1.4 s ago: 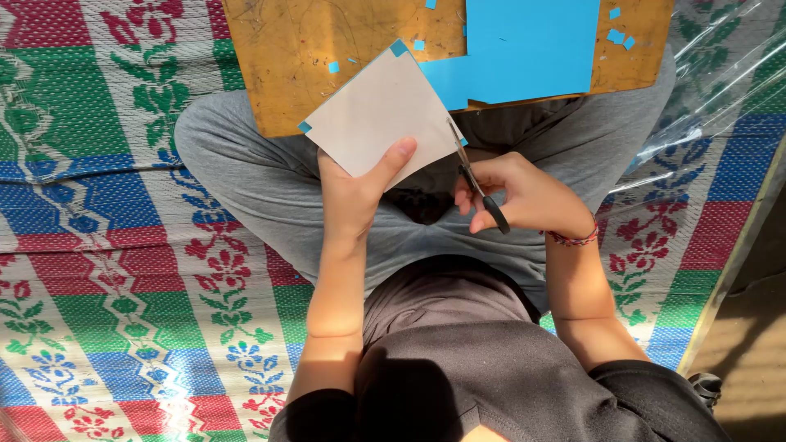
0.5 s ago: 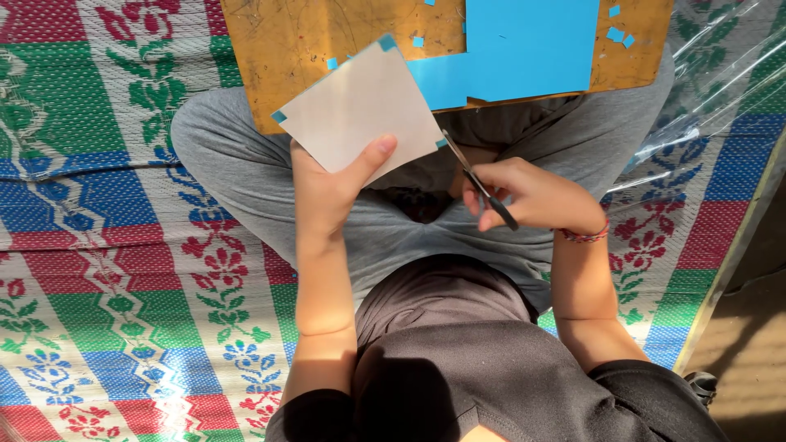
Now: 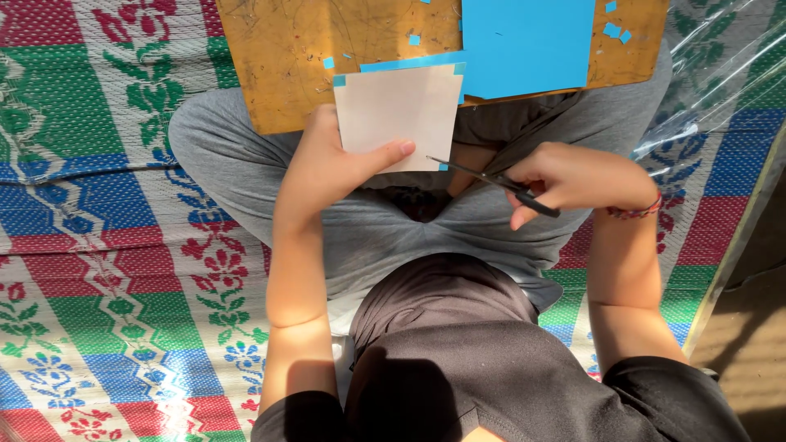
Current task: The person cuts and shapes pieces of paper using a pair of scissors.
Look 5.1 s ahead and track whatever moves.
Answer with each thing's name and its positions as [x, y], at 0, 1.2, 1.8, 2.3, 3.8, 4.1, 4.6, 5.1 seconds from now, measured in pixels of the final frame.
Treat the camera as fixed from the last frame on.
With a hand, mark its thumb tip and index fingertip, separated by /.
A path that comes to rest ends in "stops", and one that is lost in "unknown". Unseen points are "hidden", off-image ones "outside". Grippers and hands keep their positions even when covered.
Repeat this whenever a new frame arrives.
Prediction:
black-handled scissors: [497, 183] [503, 165] [506, 160] [506, 157] [657, 87] [604, 90] [602, 122] [562, 152]
white notched card template: [397, 118] [417, 109] [416, 108] [410, 104] [388, 115] [434, 143] [451, 138] [418, 138]
small blue paper square: [397, 118] [417, 108] [416, 107] [410, 103] [386, 113] [433, 140] [451, 135] [418, 136]
left hand: [410, 147]/[401, 117] [422, 140]/[418, 115] [421, 137]/[413, 114] [420, 131]/[411, 106] [416, 137]/[381, 106] [452, 167]/[433, 142] [441, 170]/[421, 164] [452, 146]/[419, 112]
right hand: [509, 227]/[535, 210] [523, 204]/[562, 166] [525, 194]/[568, 165] [522, 198]/[562, 159] [542, 82]/[560, 84] [501, 134]/[498, 95] [485, 119]/[499, 121] [450, 139]/[455, 141]

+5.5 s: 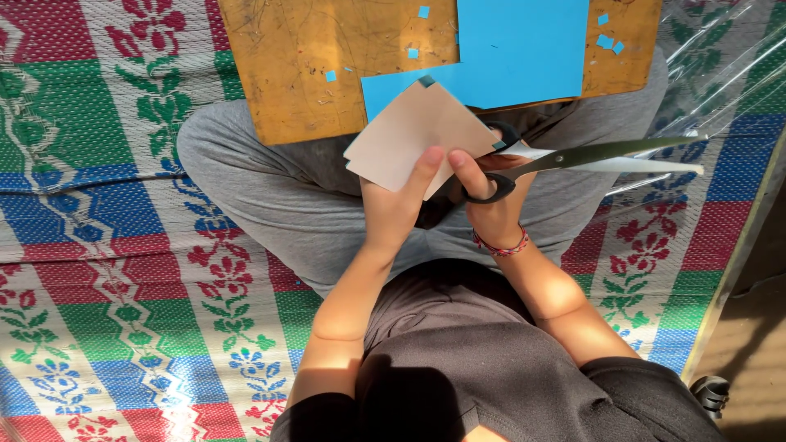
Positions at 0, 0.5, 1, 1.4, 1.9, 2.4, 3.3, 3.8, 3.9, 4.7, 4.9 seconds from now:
black-handled scissors: [555, 160] [551, 164] [551, 165] [493, 159] [460, 177] [467, 181] [610, 123] [610, 127] [608, 123] [460, 200] [462, 197]
white notched card template: [420, 140] [420, 143] [419, 141] [406, 131] [360, 122] [374, 122] [431, 159] [460, 181] [458, 178] [358, 134] [368, 137]
small blue paper square: [420, 138] [420, 140] [419, 138] [406, 129] [360, 119] [374, 120] [424, 153] [457, 167] [456, 166] [358, 132] [368, 134]
left hand: [450, 155]/[417, 128] [407, 139]/[409, 128] [408, 136]/[413, 128] [428, 148]/[397, 120] [387, 132]/[345, 102] [396, 135]/[361, 105] [410, 146]/[423, 131] [444, 156]/[459, 141] [449, 160]/[460, 140] [384, 147]/[338, 120] [391, 147]/[351, 120]
right hand: [449, 146]/[456, 148] [445, 141]/[464, 178] [443, 146]/[454, 164] [434, 160]/[443, 168] [448, 228]/[439, 201] [453, 225]/[447, 201] [519, 159]/[524, 114] [490, 141]/[507, 116] [488, 137]/[506, 111] [451, 247]/[440, 209] [453, 246]/[447, 210]

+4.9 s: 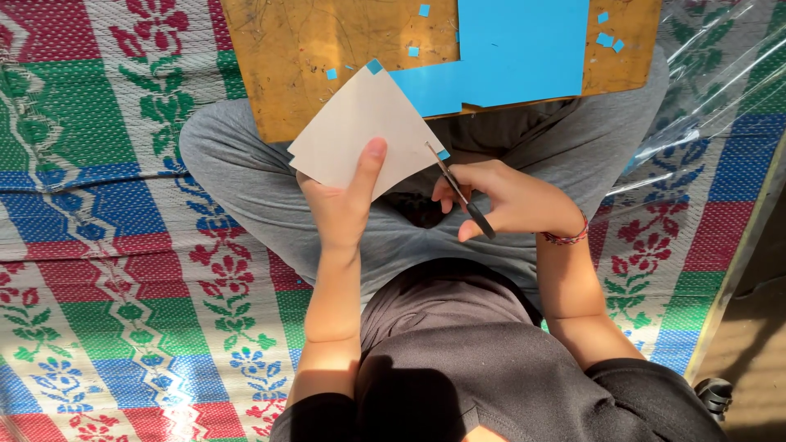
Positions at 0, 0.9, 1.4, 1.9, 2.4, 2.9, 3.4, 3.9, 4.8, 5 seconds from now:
white notched card template: [366, 134] [367, 129] [364, 128] [363, 131] [356, 132] [368, 134] [400, 132] [406, 129] stops
small blue paper square: [366, 131] [367, 128] [364, 127] [363, 130] [356, 130] [368, 132] [400, 132] [406, 129] stops
left hand: [389, 144]/[350, 117] [389, 140]/[356, 118] [387, 139]/[353, 115] [385, 141]/[349, 115] [378, 146]/[332, 118] [378, 145]/[352, 163] [409, 134]/[369, 158] stops
right hand: [450, 243]/[444, 207] [453, 240]/[441, 207] [450, 236]/[454, 209] [450, 230]/[460, 212] [449, 232]/[457, 208] [470, 247]/[482, 222] [480, 236]/[505, 217] [480, 233]/[508, 212] [483, 236]/[504, 216] [483, 237]/[499, 216]

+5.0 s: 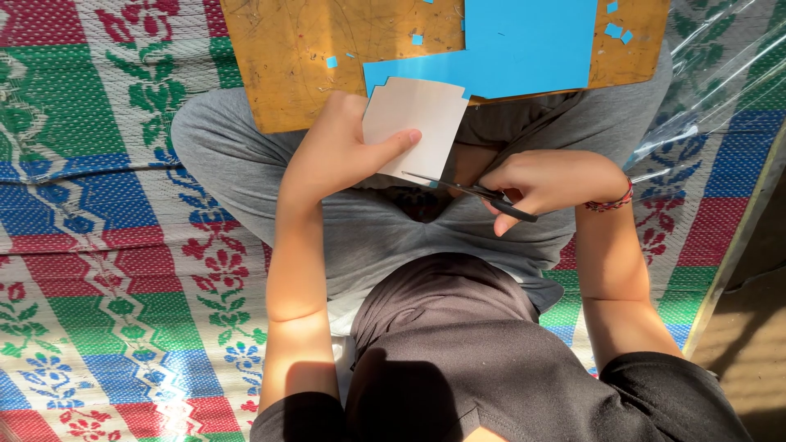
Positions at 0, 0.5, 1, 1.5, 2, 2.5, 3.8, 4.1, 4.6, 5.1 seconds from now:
black-handled scissors: [475, 192] [472, 190] [473, 191] [473, 190] [474, 189] [473, 187] [579, 90] [640, 98] [594, 103] [595, 115]
white notched card template: [414, 129] [414, 127] [415, 129] [415, 128] [415, 129] [414, 129] [384, 121] [350, 120] [419, 148] [434, 126]
small blue paper square: [414, 129] [414, 127] [415, 129] [415, 128] [415, 129] [414, 129] [384, 118] [350, 117] [418, 146] [433, 123]
left hand: [412, 137]/[372, 151] [414, 132]/[372, 148] [414, 136]/[372, 150] [413, 135]/[372, 149] [415, 135]/[372, 149] [414, 138]/[372, 152] [398, 129]/[359, 105] [363, 130]/[315, 106] [430, 159]/[412, 164] [421, 146]/[401, 164]
right hand: [486, 236]/[501, 214] [482, 233]/[498, 212] [482, 233]/[504, 211] [484, 229]/[508, 208] [487, 227]/[518, 203] [484, 223]/[522, 194] [476, 123]/[502, 122] [514, 92]/[544, 97] [467, 150]/[480, 112] [483, 120]/[497, 117]

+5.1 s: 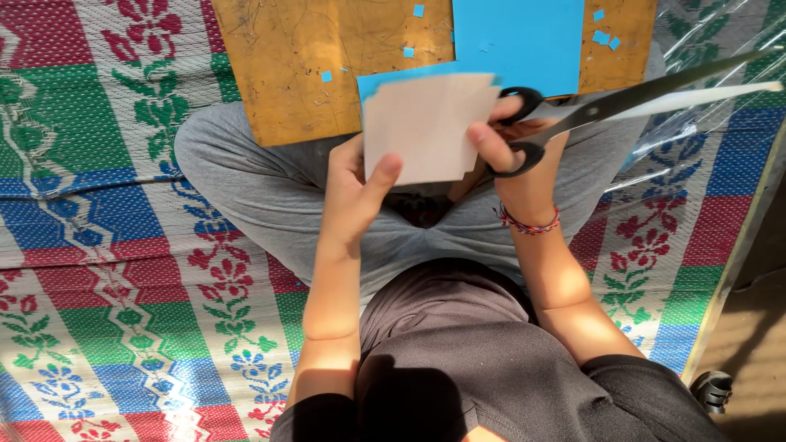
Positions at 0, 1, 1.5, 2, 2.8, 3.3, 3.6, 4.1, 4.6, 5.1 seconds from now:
black-handled scissors: [586, 113] [457, 187] [467, 188] [466, 187] [467, 185] [465, 182] [465, 183] [484, 198] [502, 187] [500, 181]
white notched card template: [426, 128] [366, 124] [376, 130] [382, 130] [384, 128] [381, 130] [380, 132] [366, 136] [408, 135] [410, 129]
small blue paper square: [425, 125] [366, 122] [375, 129] [380, 129] [383, 126] [380, 129] [379, 131] [366, 135] [408, 135] [410, 129]
left hand: [412, 148]/[394, 167] [400, 148]/[352, 116] [407, 153]/[370, 123] [414, 152]/[376, 123] [412, 151]/[380, 125] [411, 152]/[381, 121] [409, 154]/[377, 125] [380, 164]/[340, 144] [408, 157]/[399, 145] [407, 153]/[395, 148]
right hand: [475, 121]/[490, 118] [442, 231]/[427, 193] [457, 234]/[436, 204] [457, 234]/[438, 202] [456, 229]/[446, 205] [455, 227]/[460, 212] [453, 228]/[460, 211] [485, 243]/[499, 225] [518, 224]/[553, 187] [517, 216]/[552, 179]

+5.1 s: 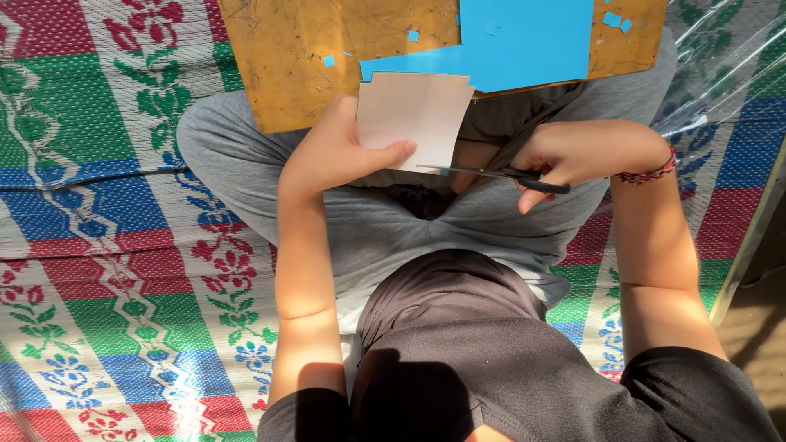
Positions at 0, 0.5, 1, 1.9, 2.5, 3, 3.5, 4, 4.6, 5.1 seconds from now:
black-handled scissors: [504, 174] [501, 173] [501, 170] [594, 63] [618, 44] [630, 60] [606, 70] [671, 81] [700, 91] [707, 98]
white notched card template: [413, 122] [411, 120] [412, 118] [392, 77] [428, 102] [455, 113] [463, 102] [527, 86] [558, 82] [572, 87]
small blue paper square: [413, 122] [411, 121] [412, 119] [390, 76] [424, 102] [383, 71] [335, 35] outside outside outside
large blue paper sheet: [518, 45] [518, 45] [518, 45] [518, 45] [518, 45] [518, 45] [518, 45] [518, 45] [518, 45] outside
left hand: [410, 146]/[398, 141] [407, 145]/[393, 140] [408, 142]/[393, 143] [413, 107]/[385, 82] [448, 124]/[431, 106] [467, 145]/[453, 126] [438, 123]/[401, 163] outside/[237, 50] [494, 95]/outside [467, 80]/[475, 3]
right hand: [520, 210]/[557, 173] [515, 208]/[554, 175] [517, 203]/[560, 183] [515, 134]/[535, 114] [510, 88]/[536, 89] [516, 105]/[527, 90] [497, 95]/[523, 74] [560, 88]/[585, 81] [590, 91]/[617, 84] [604, 97]/[622, 92]

